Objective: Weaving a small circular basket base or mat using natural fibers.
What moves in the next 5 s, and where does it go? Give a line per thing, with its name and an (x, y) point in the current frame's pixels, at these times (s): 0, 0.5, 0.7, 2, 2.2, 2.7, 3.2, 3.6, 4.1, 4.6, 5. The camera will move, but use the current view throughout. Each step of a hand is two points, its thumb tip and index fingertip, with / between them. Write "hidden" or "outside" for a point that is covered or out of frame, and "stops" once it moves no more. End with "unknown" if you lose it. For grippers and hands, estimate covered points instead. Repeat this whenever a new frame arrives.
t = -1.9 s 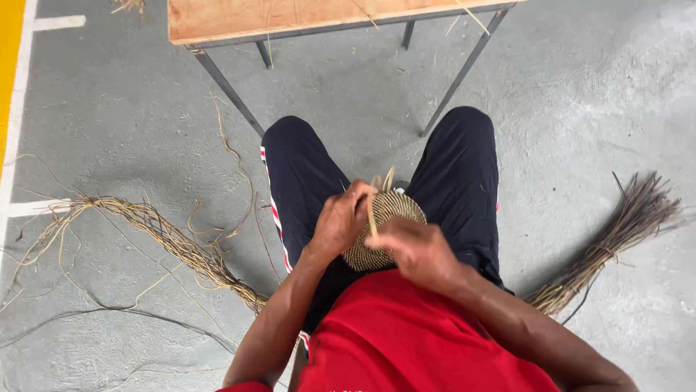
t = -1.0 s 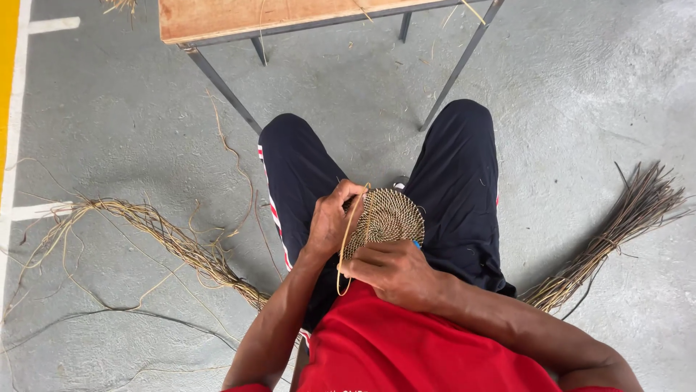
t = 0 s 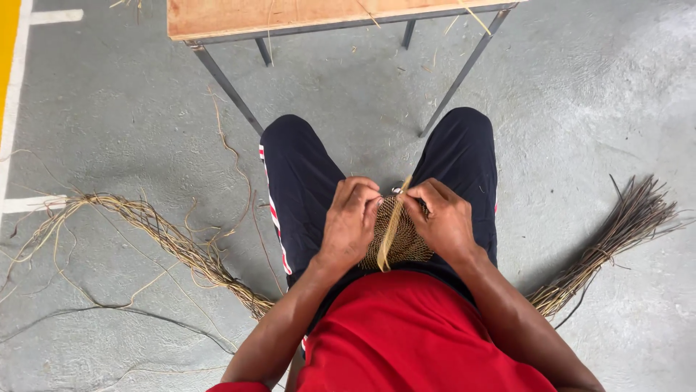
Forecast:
looped pale weaving strand: (390, 231) (399, 192) (430, 118) (396, 144) (400, 140) (368, 242) (374, 196) (420, 198) (413, 199) stops
left hand: (379, 200)/(374, 195) (379, 192)/(386, 182) (379, 196)/(384, 188) (373, 196)/(388, 177) (372, 197)/(388, 177) (372, 192)/(387, 176) (376, 205)/(395, 184) (381, 201)/(384, 182) (383, 202)/(387, 185) stops
right hand: (402, 194)/(410, 192) (407, 205)/(411, 185) (400, 200)/(404, 193) (388, 216)/(394, 211) (386, 206)/(388, 200) (343, 322)/(339, 317) (393, 173)/(388, 164) (397, 178)/(398, 173) (399, 184)/(397, 181) (397, 190)/(398, 187) (394, 188)/(393, 189)

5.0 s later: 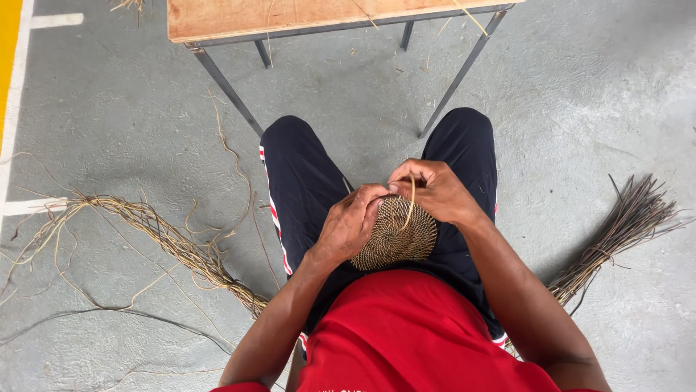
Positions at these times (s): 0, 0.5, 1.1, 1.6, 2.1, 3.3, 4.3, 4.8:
round woven fiber mat: (393, 232) (380, 232) (379, 233) (379, 235) (388, 226) (378, 229) (387, 233) (389, 233)
looped pale weaving strand: (412, 196) (390, 178) (369, 183) (368, 199) (354, 231) (386, 141) (350, 205) (388, 203)
left hand: (379, 201)/(382, 189) (370, 197)/(373, 190) (368, 202)/(371, 191) (364, 201)/(369, 191) (367, 200)/(366, 191) (362, 198)/(361, 192) (367, 204)/(367, 193) (369, 206)/(369, 193)
right hand: (391, 187)/(391, 187) (390, 212)/(383, 200) (383, 221)/(372, 213) (386, 225)/(369, 213) (366, 254)/(350, 246) (366, 231)/(367, 218) (372, 184)/(370, 174) (387, 186)/(381, 183)

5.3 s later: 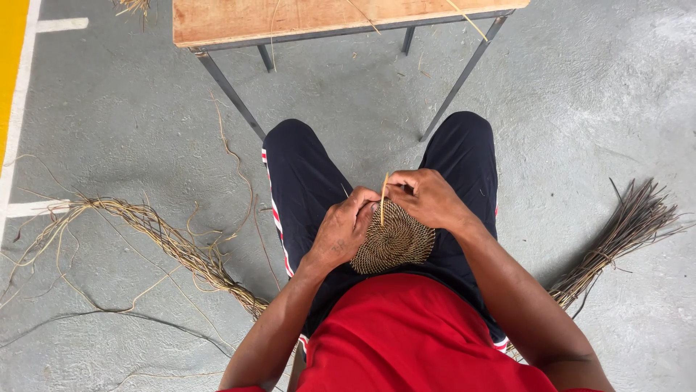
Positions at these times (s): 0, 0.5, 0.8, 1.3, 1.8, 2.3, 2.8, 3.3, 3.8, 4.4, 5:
round woven fiber mat: (391, 233) (380, 234) (386, 230) (386, 228) (386, 232) (393, 228) (373, 210) (384, 135) (265, 115) (289, 128) (313, 114)
blue-handled awl: hidden hidden hidden hidden hidden hidden hidden (413, 218) (364, 100) outside outside
looped pale weaving strand: (383, 196) (382, 180) (382, 195) (366, 193) (358, 194) (343, 228) (433, 140) (508, 117) (358, 119) (373, 148) (408, 127)
left hand: (373, 206)/(376, 203) (367, 199)/(370, 192) (368, 199)/(369, 194) (366, 204)/(364, 194) (369, 205)/(366, 199) (369, 200)/(366, 195) (394, 168)/(400, 162) (364, 183)/(353, 170) (250, 143)/(264, 137) (265, 147)/(282, 145) (286, 133)/(302, 131)
right hand: (385, 191)/(387, 195) (378, 217)/(375, 204) (381, 235)/(376, 229) (367, 252)/(361, 225) (369, 228)/(361, 225) (362, 257)/(354, 251) (407, 203)/(419, 212) (410, 163)/(410, 168) (386, 204)/(390, 187) outside outside

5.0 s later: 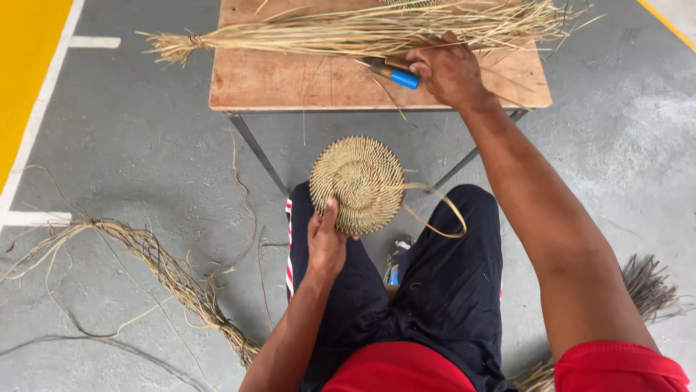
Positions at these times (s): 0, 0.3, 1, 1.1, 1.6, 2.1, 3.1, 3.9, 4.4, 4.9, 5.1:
round woven fiber mat: (357, 185) (364, 160) (341, 164) (341, 165) (342, 170) (360, 172) (408, 225) (386, 245) (387, 241) (392, 244) (392, 244)
blue-handled awl: (394, 74) (394, 74) (386, 50) (393, 65) (393, 65) (393, 65) (393, 65) hidden hidden hidden hidden
wooden-handled knife: (398, 62) (410, 54) (420, 56) (420, 56) (455, 63) (450, 183) (477, 252) (437, 257) (460, 264) (436, 289) (435, 290)
looped pale weaving strand: (451, 212) (470, 184) (447, 191) (444, 177) (444, 186) (491, 215) (439, 283) (467, 238) (463, 257) (466, 317) (469, 318)
left hand: (328, 202)/(343, 199) (335, 179)/(353, 175) (313, 185)/(330, 184) (313, 185)/(328, 186) (314, 188)/(329, 190) (331, 191)/(346, 191) (418, 269)/(415, 258) (406, 286)/(409, 278) (409, 280)/(406, 273) (414, 286)/(413, 281) (414, 285)/(412, 281)
right hand: (410, 68)/(411, 55) (424, 68)/(417, 49) (397, 77)/(416, 38) (406, 95)/(425, 37) (456, 81)/(453, 60) (423, 177)/(423, 173) (452, 244)/(446, 245) (419, 258)/(434, 263) (460, 271)/(454, 260) (427, 292)/(443, 255) (427, 293)/(441, 253)

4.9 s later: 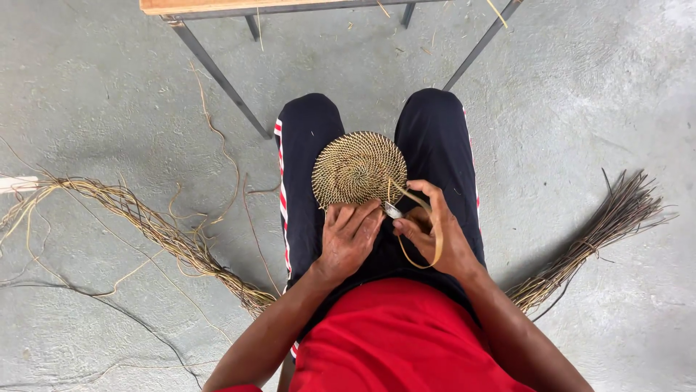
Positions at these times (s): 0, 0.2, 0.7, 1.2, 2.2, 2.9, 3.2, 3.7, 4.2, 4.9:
wooden-handled knife: (405, 217) (404, 218) (407, 215) (409, 214) (516, 157) (405, 212) (408, 208) (489, 167) (405, 205) (415, 200)
looped pale weaving strand: (435, 242) (438, 242) (443, 238) (438, 228) (430, 226) (445, 231) (442, 231) (432, 217) (449, 221) (443, 222)
left hand: (383, 216)/(381, 210) (384, 216)/(380, 211) (383, 217)/(379, 211) (382, 219)/(379, 212) (366, 220)/(365, 212) (378, 221)/(377, 213) (377, 220)/(376, 213) (366, 218)/(365, 211) (380, 214)/(379, 208) (377, 215)/(377, 208)
right hand: (398, 222)/(414, 184) (397, 223)/(412, 182) (400, 221)/(411, 181) (403, 218)/(410, 181) (510, 161)/(510, 143) (401, 219)/(407, 192) (405, 216)/(406, 187) (485, 172)/(485, 152) (403, 214)/(411, 189) (411, 207)/(407, 184)

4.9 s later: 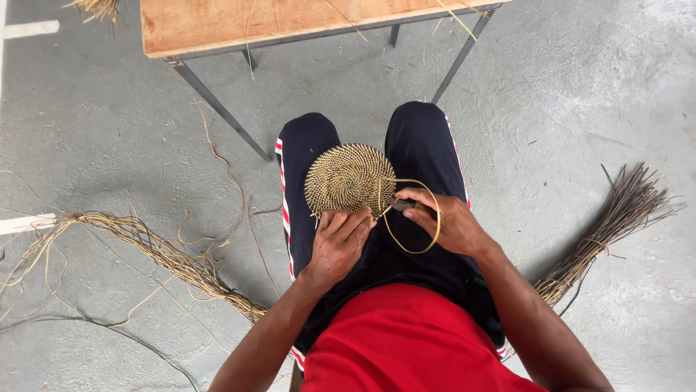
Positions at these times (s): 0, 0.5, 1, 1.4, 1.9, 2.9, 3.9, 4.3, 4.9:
round woven fiber mat: (350, 185) (345, 181) (359, 184) (360, 183) (361, 181) (364, 180) (363, 175) (351, 179) (369, 174)
wooden-handled knife: (408, 207) (494, 169) (407, 206) (410, 208) (413, 211) (412, 215) (413, 210) (496, 171) (414, 209)
looped pale weaving strand: (437, 226) (421, 226) (452, 227) (458, 220) (448, 215) (449, 226) (462, 227) (441, 226) (478, 230)
left hand: (373, 224)/(372, 217) (362, 224)/(361, 215) (380, 223)/(379, 216) (380, 225)/(379, 219) (377, 223)/(379, 217) (382, 221)/(383, 215) (381, 222)/(387, 214) (370, 222)/(371, 216) (385, 225)/(391, 216)
right hand: (406, 214)/(400, 191) (483, 176)/(478, 156) (405, 212)/(408, 198) (409, 215)/(406, 198) (413, 218)/(416, 193) (415, 222)/(419, 197) (413, 219)/(411, 197) (486, 178)/(481, 165) (416, 218)/(419, 202)

